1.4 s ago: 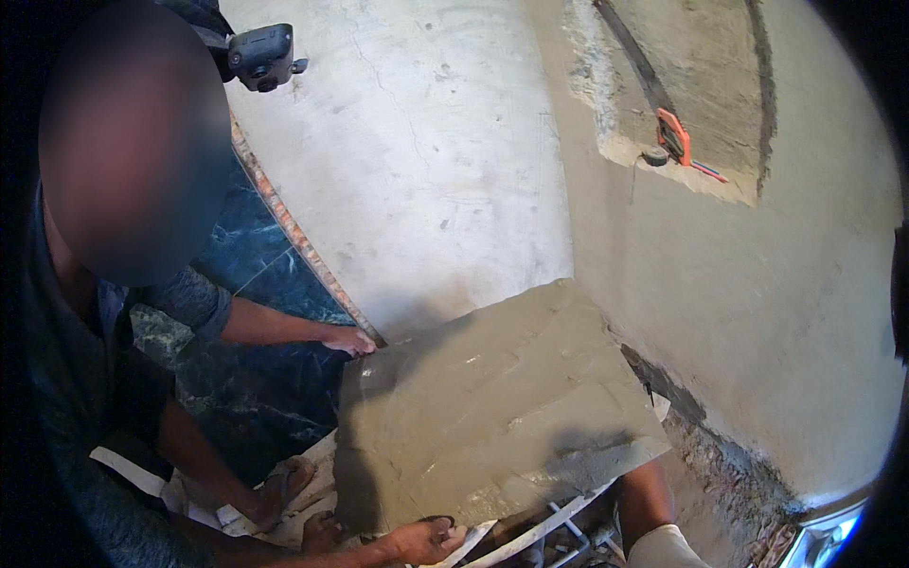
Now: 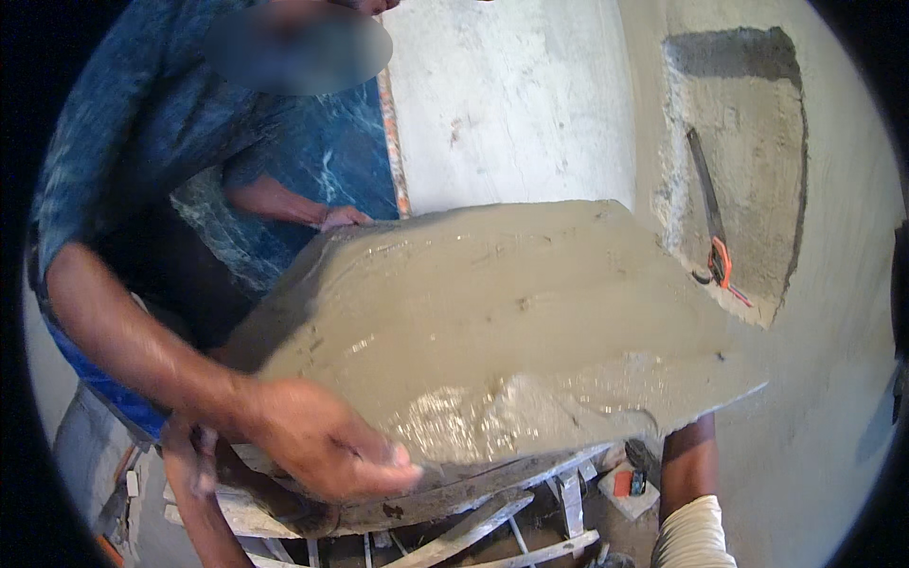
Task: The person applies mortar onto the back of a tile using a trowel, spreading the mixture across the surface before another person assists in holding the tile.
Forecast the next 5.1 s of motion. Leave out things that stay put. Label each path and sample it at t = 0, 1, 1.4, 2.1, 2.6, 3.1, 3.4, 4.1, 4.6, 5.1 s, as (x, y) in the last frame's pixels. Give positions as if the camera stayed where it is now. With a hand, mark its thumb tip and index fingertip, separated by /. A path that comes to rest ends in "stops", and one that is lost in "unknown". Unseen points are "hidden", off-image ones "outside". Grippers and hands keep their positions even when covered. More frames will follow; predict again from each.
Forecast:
large mortar-coated tile: (497, 324) (385, 26) (360, 46) (368, 115) (322, 187) (317, 211) (323, 227) (370, 237) (360, 248) (334, 252)
left hand: (186, 404)/(193, 396) (104, 191)/(117, 180) (379, 51)/(386, 48) (440, 130)/(412, 110) (424, 237)/(409, 222) (409, 284)/(405, 280) (423, 304)/(412, 307) (467, 338)/(452, 318) (455, 420)/(430, 381) (451, 458)/(405, 408)
right hand: (717, 297)/(695, 288) (595, 50)/(569, 44) (591, 76)/(556, 71) (526, 159)/(506, 154) (492, 237)/(472, 230) (494, 284)/(477, 276) (486, 305)/(480, 297) (513, 342)/(507, 336) (512, 364)/(507, 358) (522, 385)/(514, 372)

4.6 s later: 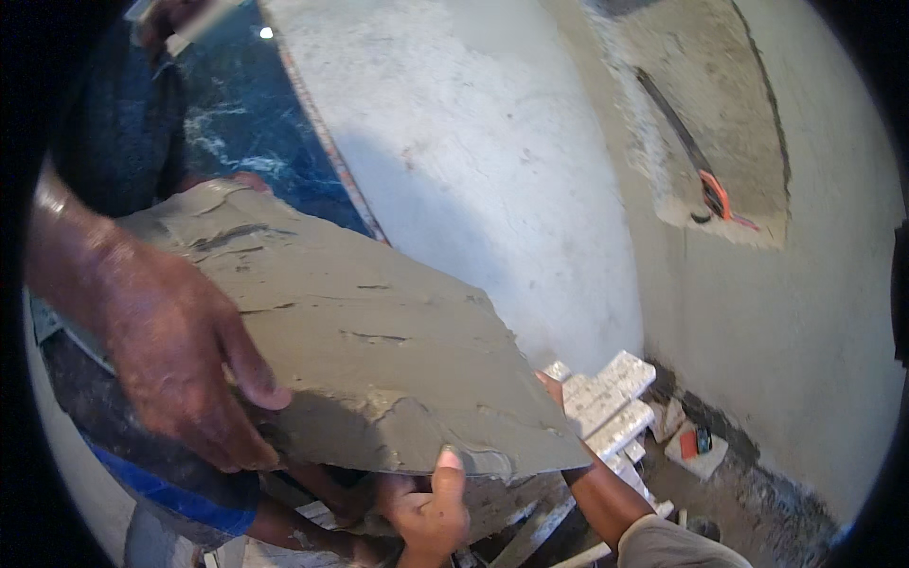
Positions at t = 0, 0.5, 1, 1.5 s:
large mortar-coated tile: (341, 324) (318, 336) (320, 325) (321, 327)
left hand: (450, 460)/(421, 431) (455, 492)/(404, 459) (463, 491)/(417, 466) (494, 510)/(456, 475)
right hand: (520, 383)/(514, 377) (533, 400)/(523, 389) (548, 399)/(539, 386) (556, 407)/(550, 402)

